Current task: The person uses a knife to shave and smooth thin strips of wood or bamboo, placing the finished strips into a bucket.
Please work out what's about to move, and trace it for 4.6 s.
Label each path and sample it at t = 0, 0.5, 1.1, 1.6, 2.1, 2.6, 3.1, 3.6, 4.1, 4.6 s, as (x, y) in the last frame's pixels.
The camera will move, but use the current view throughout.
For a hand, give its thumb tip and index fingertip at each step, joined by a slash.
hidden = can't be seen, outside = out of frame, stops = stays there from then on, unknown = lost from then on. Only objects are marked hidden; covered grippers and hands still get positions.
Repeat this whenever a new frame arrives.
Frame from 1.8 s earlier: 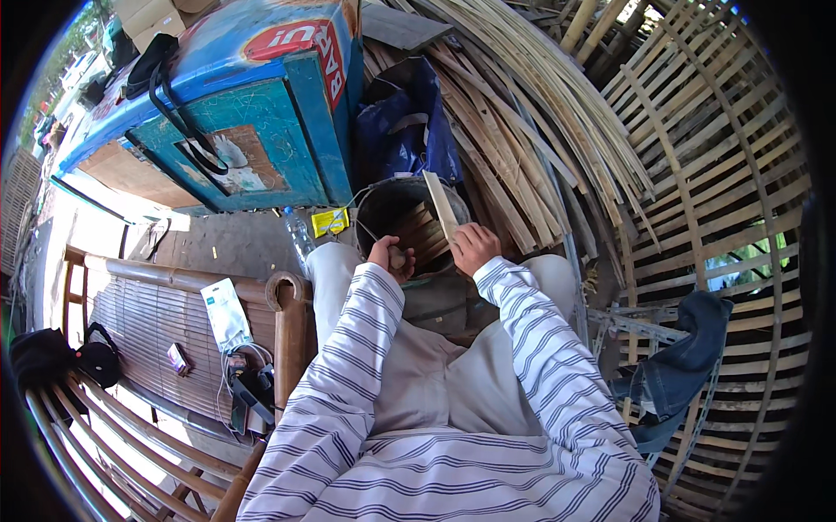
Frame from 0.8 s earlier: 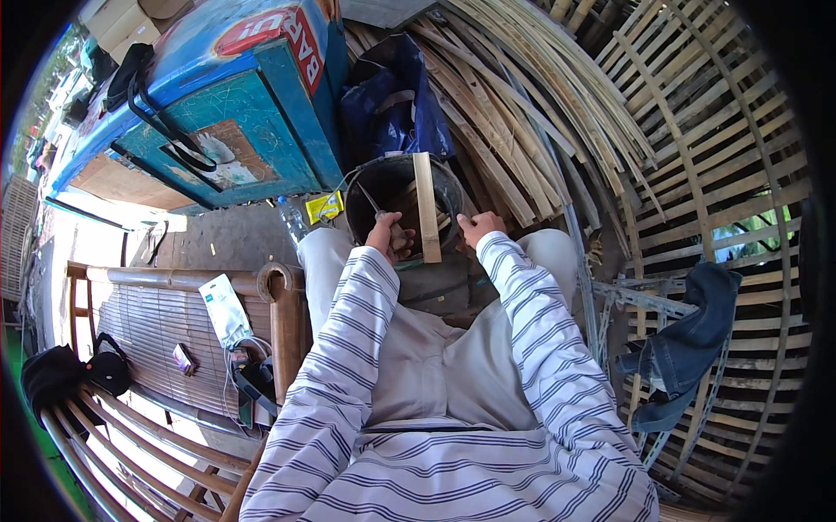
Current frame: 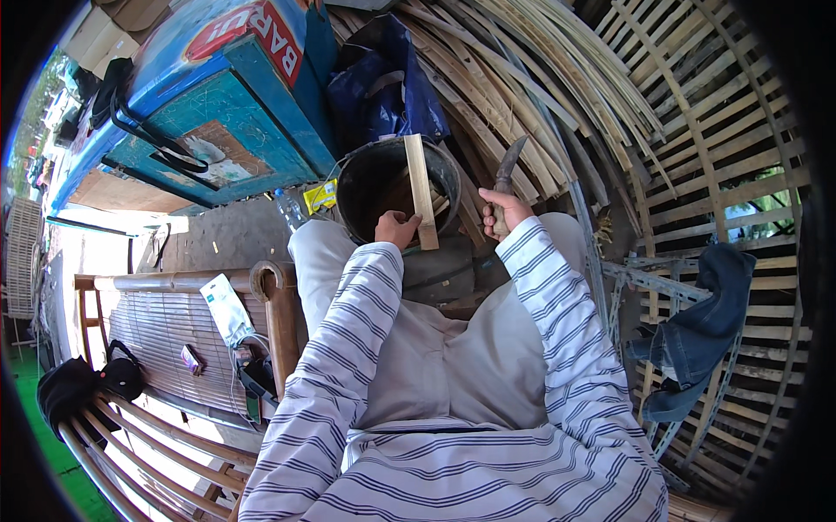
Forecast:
short flat bamboo strip: (421, 192) (435, 183) (493, 197) (505, 221) (503, 224) (499, 225) (498, 222) (501, 223) (496, 216) (490, 230)
knife with wooden handle: (504, 181) (511, 171) (523, 181) (534, 211) (532, 208) (531, 207) (529, 205) (530, 209) (511, 228) (507, 227)
left hand: (421, 214)/(405, 216) (437, 233)/(422, 226) (466, 264)/(463, 251) (466, 270)/(462, 266) (466, 265)/(464, 267) (459, 268)/(451, 271) (467, 265)/(457, 270) (470, 286)/(471, 274) (481, 266)/(483, 271) (496, 254)/(486, 262)
right hand: (481, 191)/(489, 200) (483, 173)/(486, 184) (488, 190)/(501, 193) (509, 213)/(520, 216) (509, 214)/(516, 220) (508, 214)/(519, 221) (502, 212)/(510, 210) (505, 215)/(515, 215) (500, 214)/(491, 220) (492, 233)/(486, 240)

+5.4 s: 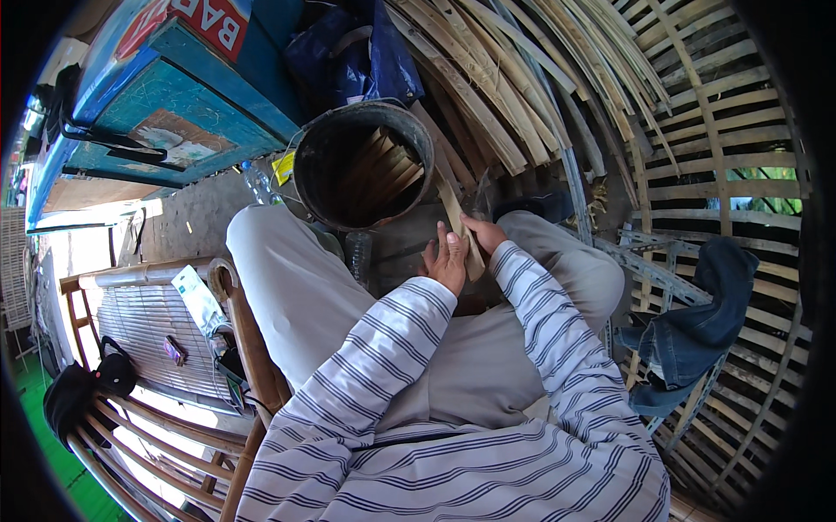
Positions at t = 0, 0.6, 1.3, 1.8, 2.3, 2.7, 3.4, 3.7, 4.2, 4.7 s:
short flat bamboo strip: (460, 227) (459, 235) (459, 236) (459, 243) (468, 247) (452, 242) (470, 247) (461, 238) (465, 241) (474, 247)
left hand: (451, 231)/(442, 225) (441, 229)/(450, 233) (461, 233)/(456, 234) (417, 209)/(409, 223) (434, 219)/(425, 231) (396, 209)/(403, 224) (427, 215)/(440, 228) (402, 211)/(400, 229) (404, 216)/(412, 234) (451, 219)/(435, 224)
right hand: (460, 215)/(453, 226) (459, 218)/(452, 229) (458, 219)/(449, 226) (450, 224)/(443, 236) (460, 226)/(453, 235) (445, 227)/(441, 239) (459, 225)/(452, 234) (454, 224)/(449, 236) (453, 224)/(447, 235) (462, 226)/(456, 236)

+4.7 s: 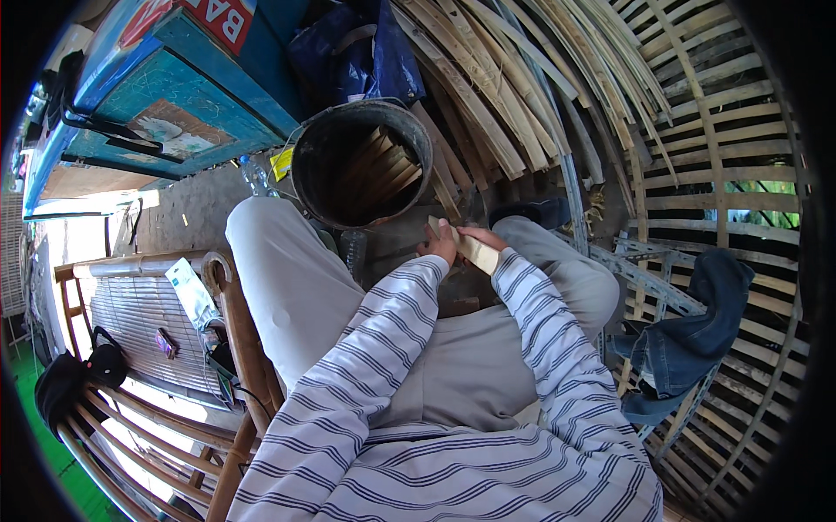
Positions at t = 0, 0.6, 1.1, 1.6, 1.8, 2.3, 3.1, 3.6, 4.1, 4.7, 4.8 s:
short flat bamboo strip: (469, 248) (466, 222) (474, 203) (418, 165) (367, 142) (347, 89) (330, 100) (350, 114) (373, 110) (372, 152) (367, 146)
knife with wooden handle: hidden (480, 189) (499, 183) (497, 164) (494, 143) (480, 128) (489, 129) (486, 131) (472, 121) (432, 138) (427, 134)
left hand: (447, 220)/(430, 223) (423, 228)/(413, 241) (476, 243)/(453, 227) (404, 231)/(410, 202) (361, 187)/(360, 180) (353, 158)/(333, 142) (344, 169)/(324, 164) (349, 178)/(331, 170) (368, 169)/(365, 159) (377, 180)/(381, 175) (371, 175)/(373, 171)
right hand: (458, 227)/(450, 237) (465, 206)/(456, 218) (472, 191)/(469, 202) (471, 172)/(473, 183) (465, 150)/(464, 161) (446, 136)/(448, 147) (459, 130)/(454, 139) (458, 131)/(452, 142) (445, 132)/(445, 143) (428, 148)/(443, 143) (422, 146)/(437, 139)

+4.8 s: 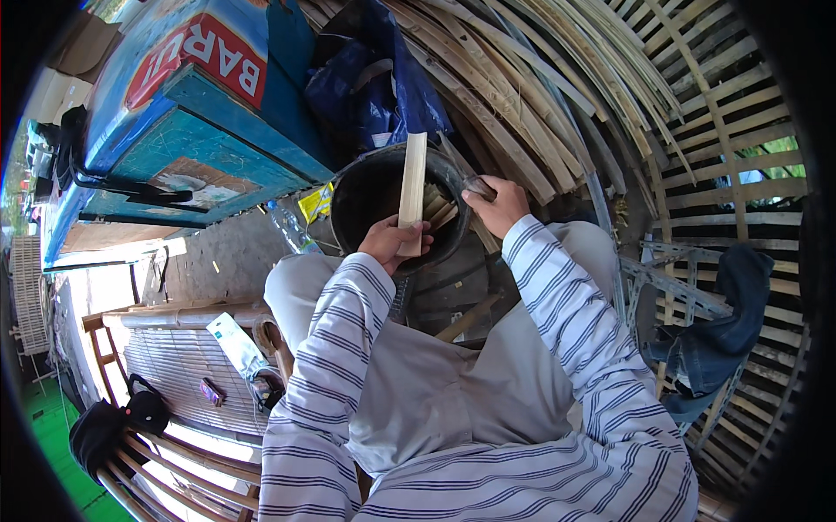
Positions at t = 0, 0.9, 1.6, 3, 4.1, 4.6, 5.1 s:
short flat bamboo strip: (413, 193) (412, 187) (407, 174) (421, 174) (422, 186) (417, 185) (414, 189)
knife with wooden handle: (470, 179) (478, 172) (482, 169) (448, 201) stops
left hand: (421, 224)/(420, 217) (420, 223)/(417, 212) (404, 205)/(407, 208) (417, 214)/(422, 216) (419, 218)/(423, 217) (417, 218)/(418, 216) (412, 220)/(412, 220)
right hand: (468, 192)/(479, 182) (473, 182)/(484, 179) (479, 178)/(491, 171) (458, 219)/(466, 203) (452, 220)/(463, 207) (449, 214)/(462, 207) (456, 214)/(467, 205)

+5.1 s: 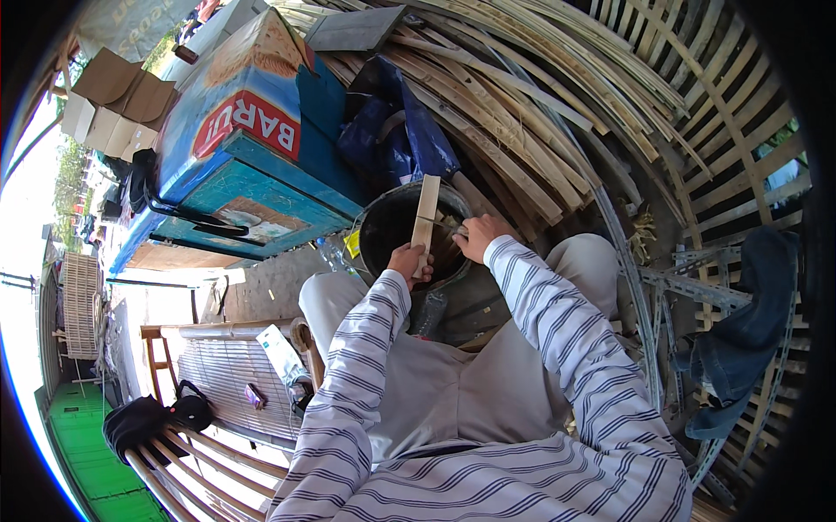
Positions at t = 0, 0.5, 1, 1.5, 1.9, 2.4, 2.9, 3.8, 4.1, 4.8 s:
short flat bamboo strip: (425, 219) (423, 223) (419, 209) (423, 211) (444, 211) (447, 219) (446, 215) (450, 213) (454, 211) (462, 216)
knife with wooden handle: (449, 227) (455, 233) (442, 240) (435, 248) (454, 253) (463, 222) (465, 207) (458, 237) (449, 245) (466, 202)
left hand: (424, 245)/(426, 246) (422, 250)/(427, 253) (419, 243)/(425, 247) (426, 247)/(430, 250) (446, 257)/(451, 257) (452, 252)/(457, 256) (449, 250)/(455, 255) (448, 250)/(456, 255) (451, 251)/(453, 256) (458, 247)/(460, 255)
right hand: (458, 237)/(471, 230) (461, 245)/(471, 232) (452, 252)/(457, 233) (450, 262)/(456, 241) (460, 265)/(476, 259) (468, 233)/(485, 231) (469, 218)/(484, 216) (463, 245)/(484, 241) (457, 255)/(475, 249) (468, 209)/(486, 205)

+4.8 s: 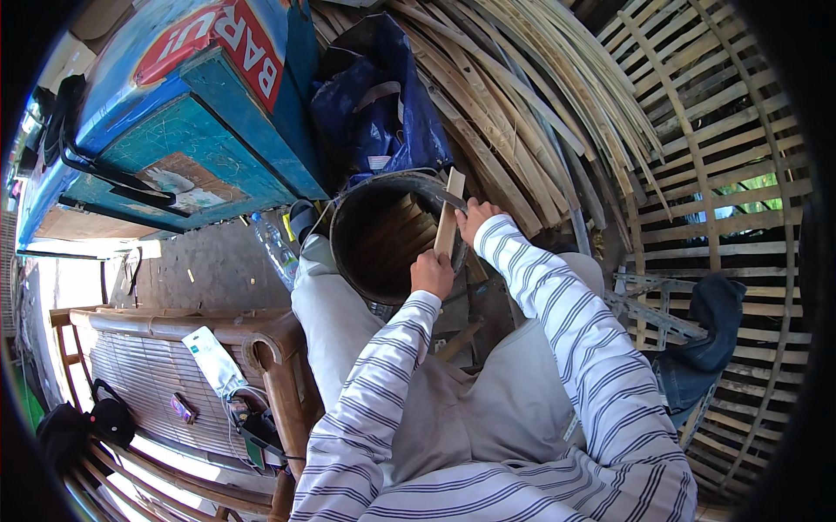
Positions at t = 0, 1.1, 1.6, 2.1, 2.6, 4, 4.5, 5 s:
short flat bamboo strip: (448, 217) (457, 215) (465, 224) (441, 210) (439, 226) (441, 220) (436, 216) (435, 225)
knife with wooden handle: (456, 202) (454, 250) (471, 220) (505, 212) (468, 237) (478, 208) (474, 203) (472, 197)
left hand: (442, 250)/(438, 259) (443, 264)/(435, 263) (449, 269)/(444, 268) (427, 255)/(418, 259) (436, 248)/(446, 256) (427, 249)/(425, 271) (419, 245)/(420, 266) (421, 258)/(419, 273)
right hand: (459, 211)/(475, 208) (463, 268)/(481, 264) (476, 235)/(493, 234) (496, 212)/(509, 216) (471, 245)/(487, 242) (479, 218)/(493, 218) (476, 212)/(491, 211) (476, 205)/(490, 206)

